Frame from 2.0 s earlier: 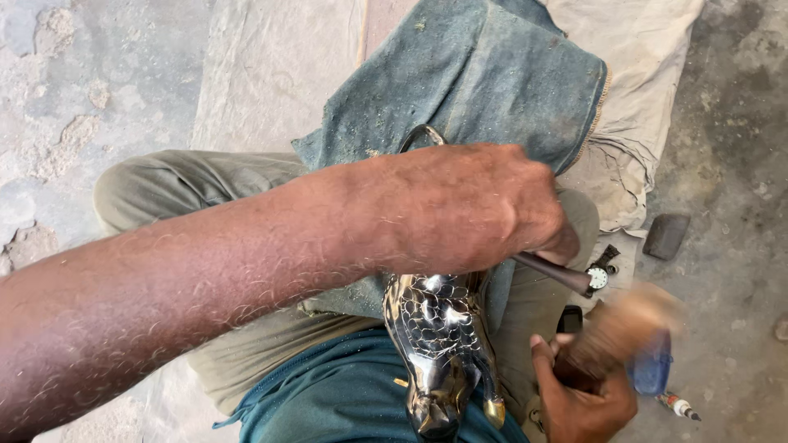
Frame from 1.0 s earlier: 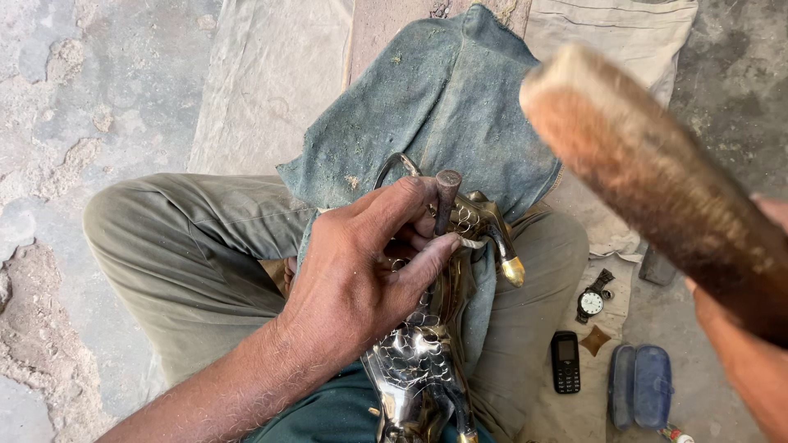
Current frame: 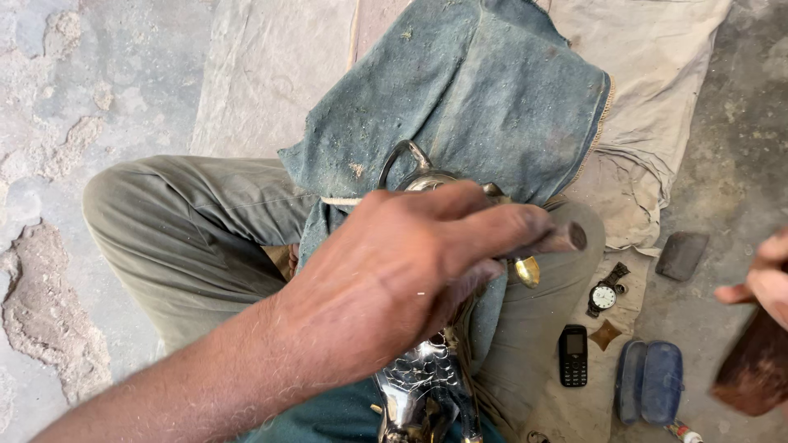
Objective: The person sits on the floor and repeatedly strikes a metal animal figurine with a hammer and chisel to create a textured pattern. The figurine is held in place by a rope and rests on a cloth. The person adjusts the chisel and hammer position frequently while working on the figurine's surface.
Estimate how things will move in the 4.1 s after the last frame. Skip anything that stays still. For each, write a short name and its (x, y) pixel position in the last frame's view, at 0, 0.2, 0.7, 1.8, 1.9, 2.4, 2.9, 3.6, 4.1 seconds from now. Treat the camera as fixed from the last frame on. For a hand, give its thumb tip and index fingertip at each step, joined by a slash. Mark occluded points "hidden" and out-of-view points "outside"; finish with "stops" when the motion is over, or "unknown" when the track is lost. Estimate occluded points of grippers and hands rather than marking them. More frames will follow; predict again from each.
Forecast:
dark metal chisel: (542, 242) (554, 271) (551, 259) (543, 311) (545, 324) (560, 308) (550, 313) (564, 284) (562, 245)
wooden mallet stick: (757, 363) (722, 353) (671, 328) (662, 416) (609, 386) (682, 429) (681, 438) (673, 419) (732, 344)
left hand: (499, 269)/(551, 228) (491, 245)/(560, 237) (489, 246)/(580, 229) (547, 265)/(586, 297) (553, 274)/(581, 310) (548, 273)/(612, 298) (548, 276)/(614, 314) (541, 263)/(590, 267) (489, 250)/(580, 202)
right hand: (710, 291)/(726, 272) (667, 346)/(700, 321) (600, 380)/(623, 353) (547, 402)/(561, 401) (544, 400)/(561, 397) (546, 404)/(570, 396) (558, 401)/(580, 401) (545, 394)/(563, 394) (623, 383)/(657, 355)

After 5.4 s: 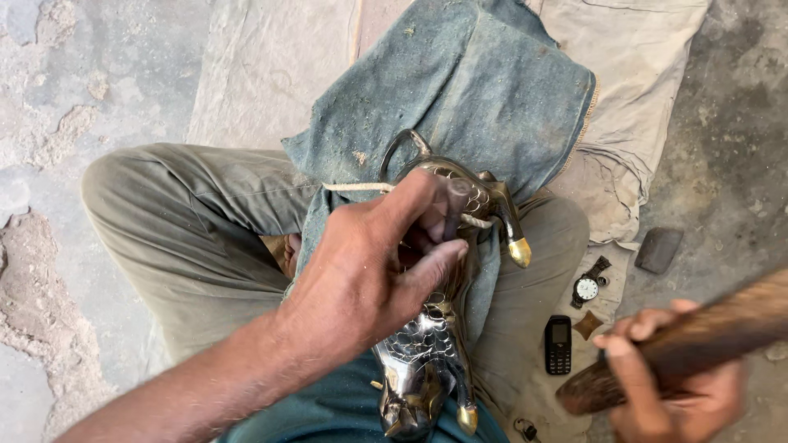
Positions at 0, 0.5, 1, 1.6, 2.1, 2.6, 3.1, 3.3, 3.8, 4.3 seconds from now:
dark metal chisel: (453, 215) (431, 212) (470, 197) (514, 225) (538, 291) (471, 201) (483, 203) (478, 207) (435, 217) (426, 225)
wooden mallet stick: (696, 342) (708, 95) (631, 171) (714, 241) (677, 377) (697, 280) (746, 146) (613, 184) (565, 146) (596, 104)
left hand: (459, 250)/(442, 217) (453, 243)/(427, 202) (475, 248)/(466, 192) (487, 256)/(522, 205) (493, 259)/(513, 285) (466, 252)/(465, 205) (464, 250)/(472, 202) (463, 255)/(470, 195) (452, 261)/(429, 215) (447, 262)/(422, 223)
right hand: (618, 341)/(658, 319) (671, 219)/(669, 181) (663, 239)/(664, 196) (644, 325)/(667, 291) (562, 359)/(602, 336) (628, 341)/(661, 299) (670, 257)/(696, 219) (658, 242)/(668, 199) (642, 200)/(609, 172) (663, 216)/(644, 175)

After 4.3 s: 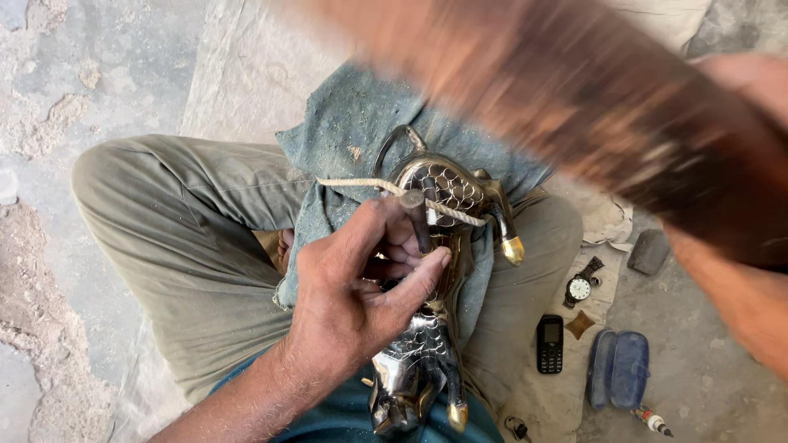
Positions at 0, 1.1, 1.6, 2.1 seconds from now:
dark metal chisel: (419, 223) (493, 229) (506, 247) (520, 276)
wooden mallet stick: (591, 105) (700, 209) (698, 279) (674, 373)
left hand: (438, 260)/(414, 221) (470, 270)/(489, 218) (473, 280)/(510, 229) (471, 263)/(533, 254)
right hand: (655, 217)/(636, 176) (623, 308)/(629, 287) (611, 350)/(632, 326) (571, 380)/(597, 334)

